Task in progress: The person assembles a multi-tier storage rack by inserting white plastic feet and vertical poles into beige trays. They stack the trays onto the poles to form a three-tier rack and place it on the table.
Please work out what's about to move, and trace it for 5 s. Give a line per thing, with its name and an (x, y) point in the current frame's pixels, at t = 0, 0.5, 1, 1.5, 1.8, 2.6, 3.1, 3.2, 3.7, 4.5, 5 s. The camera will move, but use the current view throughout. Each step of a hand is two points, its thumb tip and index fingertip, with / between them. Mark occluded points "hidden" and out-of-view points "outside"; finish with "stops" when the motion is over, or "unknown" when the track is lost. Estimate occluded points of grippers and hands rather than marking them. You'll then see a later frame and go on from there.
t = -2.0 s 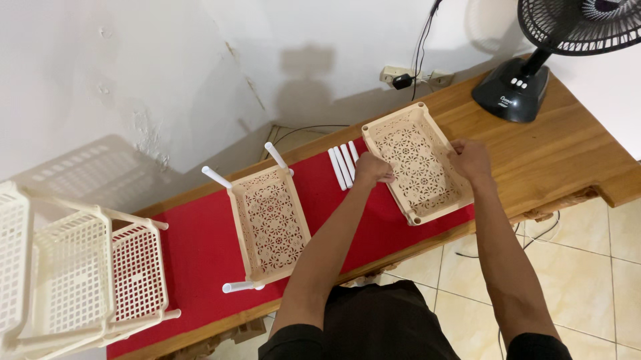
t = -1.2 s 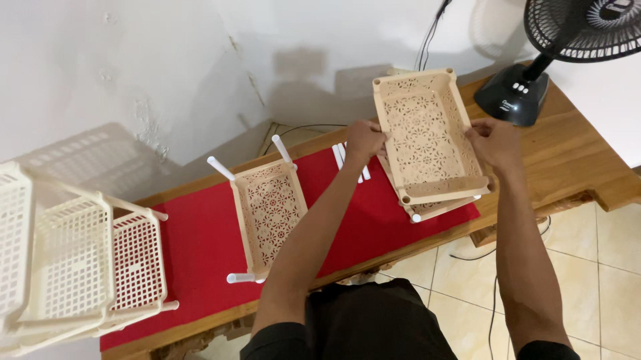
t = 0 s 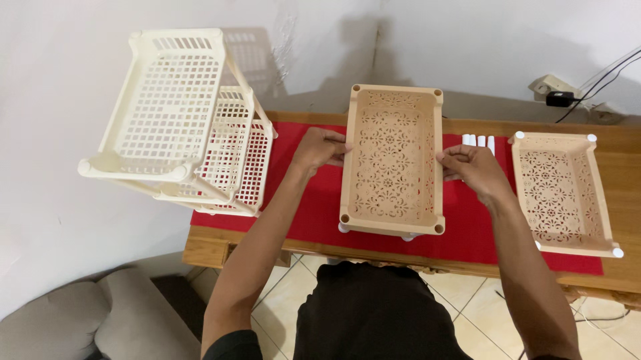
left hand: (349, 145)/(349, 143) (350, 145)/(347, 142) (348, 147)/(347, 145) (348, 147)/(346, 145) (349, 149)/(348, 146) (355, 82)/(349, 90) (361, 88)/(357, 101) (355, 84)/(357, 98) (351, 104)/(359, 91) (353, 90)/(357, 101) (359, 93)/(356, 98)
right hand: (440, 158)/(438, 159) (439, 158)/(437, 158) (434, 174)/(430, 184) (429, 201)/(427, 202) (432, 202)/(427, 197) (452, 91)/(451, 96) (433, 92)/(433, 102) (441, 87)/(434, 100) (430, 112)/(430, 101) (437, 110)/(431, 105) (435, 98)/(435, 106)

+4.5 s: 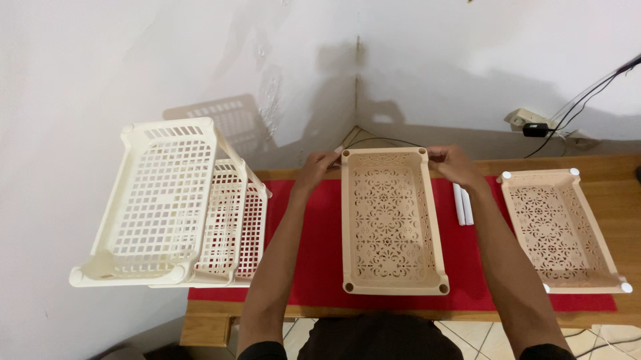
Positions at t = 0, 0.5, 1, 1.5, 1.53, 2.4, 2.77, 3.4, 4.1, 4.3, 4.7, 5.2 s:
white plastic pole: (482, 192) (482, 192) (482, 192) (482, 192) (482, 192) (482, 192) (482, 192) (488, 184) (499, 154) (487, 136) (439, 124) (433, 120)
left hand: (340, 150)/(345, 158) (346, 154)/(344, 156) (344, 154)/(345, 157) (356, 152)/(342, 149) (358, 150)/(344, 146) (474, 183)/(471, 185) (473, 196)/(467, 192) (480, 192)/(469, 192) (486, 146)/(491, 154) (478, 126)/(475, 131) (444, 128)/(428, 113) (433, 133)/(431, 121)
right hand: (423, 161)/(417, 156) (420, 151)/(421, 156) (419, 150)/(418, 159) (439, 150)/(432, 152) (441, 150)/(434, 152) (515, 191)/(509, 192) (494, 195)/(491, 191) (483, 202)/(493, 200) (506, 158)/(504, 155) (498, 141)/(493, 132) (449, 138)/(447, 122) (434, 138)/(438, 120)

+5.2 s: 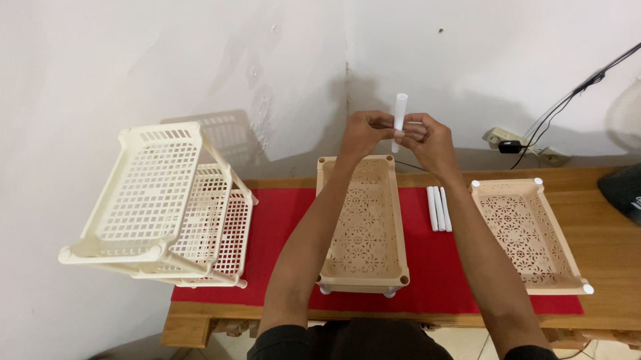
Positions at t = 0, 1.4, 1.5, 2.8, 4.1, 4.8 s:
white plastic pole: (399, 122) (394, 137) stops
white plastic pole: (446, 209) (446, 209) (446, 209) (446, 209) (448, 201) (485, 155)
left hand: (398, 133)/(396, 122) (394, 147)/(390, 137) (394, 148)/(390, 139) (479, 168)/(471, 165) (443, 198)/(436, 196) (486, 162)/(479, 150)
right hand: (398, 137)/(401, 121) (391, 149)/(394, 136) (391, 149)/(394, 135) (483, 171)/(483, 164) (442, 209)/(451, 209) (482, 165)/(483, 155)

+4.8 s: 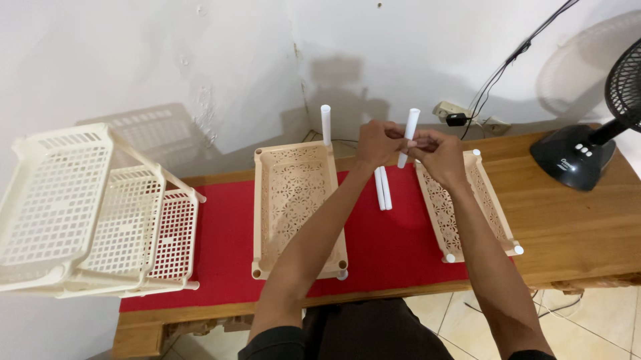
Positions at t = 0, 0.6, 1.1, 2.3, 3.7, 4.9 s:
white plastic pole: (408, 138) (282, 139) (247, 135) stops
left hand: (412, 145)/(407, 133) (290, 145)/(288, 131) (253, 143)/(249, 132) (246, 147)/(243, 140) (341, 160)/(340, 156) (394, 173)/(391, 172)
right hand: (408, 148)/(408, 138) (288, 148)/(288, 136) (251, 143)/(252, 133) (244, 150)/(241, 140) (356, 164)/(352, 154) (405, 180)/(403, 173)

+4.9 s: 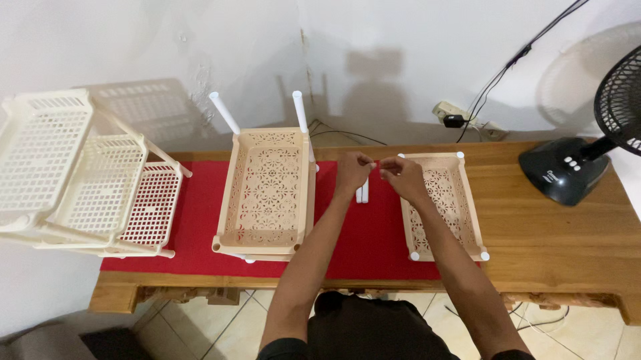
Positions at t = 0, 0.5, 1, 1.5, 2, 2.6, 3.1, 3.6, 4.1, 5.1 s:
white plastic pole: (366, 190) (366, 190) (367, 179) (376, 174) (382, 162) (370, 161) (324, 185) (288, 223) (283, 234) (287, 236)
left hand: (374, 164)/(371, 163) (360, 174)/(362, 171) (365, 177)/(364, 175) (372, 167)/(372, 165) (379, 159)/(378, 154) (369, 169)/(372, 152) (325, 198)/(328, 178) (292, 236)/(293, 213) (279, 246)/(282, 227) (286, 243)/(287, 219)
right hand: (382, 172)/(382, 165) (371, 177)/(373, 172) (368, 180)/(371, 181) (375, 175)/(378, 169) (385, 167)/(381, 161) (369, 175)/(378, 162) (326, 201)/(332, 184) (289, 237)/(294, 216) (285, 246)/(291, 227) (288, 245)/(287, 230)

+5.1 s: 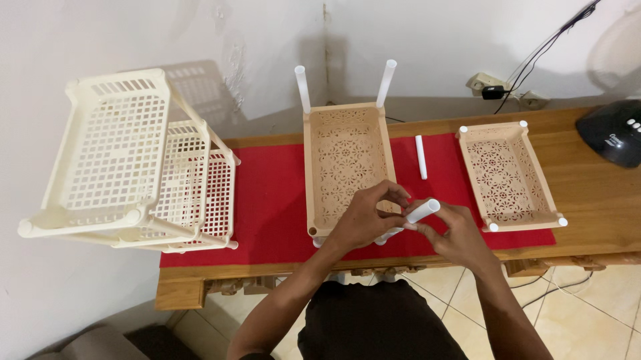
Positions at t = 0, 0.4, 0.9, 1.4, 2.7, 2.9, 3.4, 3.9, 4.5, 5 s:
white plastic pole: (421, 157) (421, 157) (421, 157) (421, 157) (421, 157) (421, 157) (439, 165) (512, 151) (490, 160) (376, 182)
left hand: (410, 225)/(405, 200) (405, 227)/(401, 203) (397, 247)/(387, 244) (436, 263)/(428, 228) (426, 162)/(420, 158) (419, 163)/(412, 160) (439, 160)/(435, 157) (521, 159)/(514, 146) (494, 174)/(485, 154) (376, 198)/(370, 180)
right hand: (410, 227)/(409, 211) (410, 226)/(410, 208) (411, 234)/(414, 208) (440, 236)/(440, 211) (442, 168)/(442, 156) (431, 164)/(431, 156) (437, 167)/(438, 158) (504, 167)/(507, 151) (479, 176)/(488, 153) (373, 200)/(376, 178)

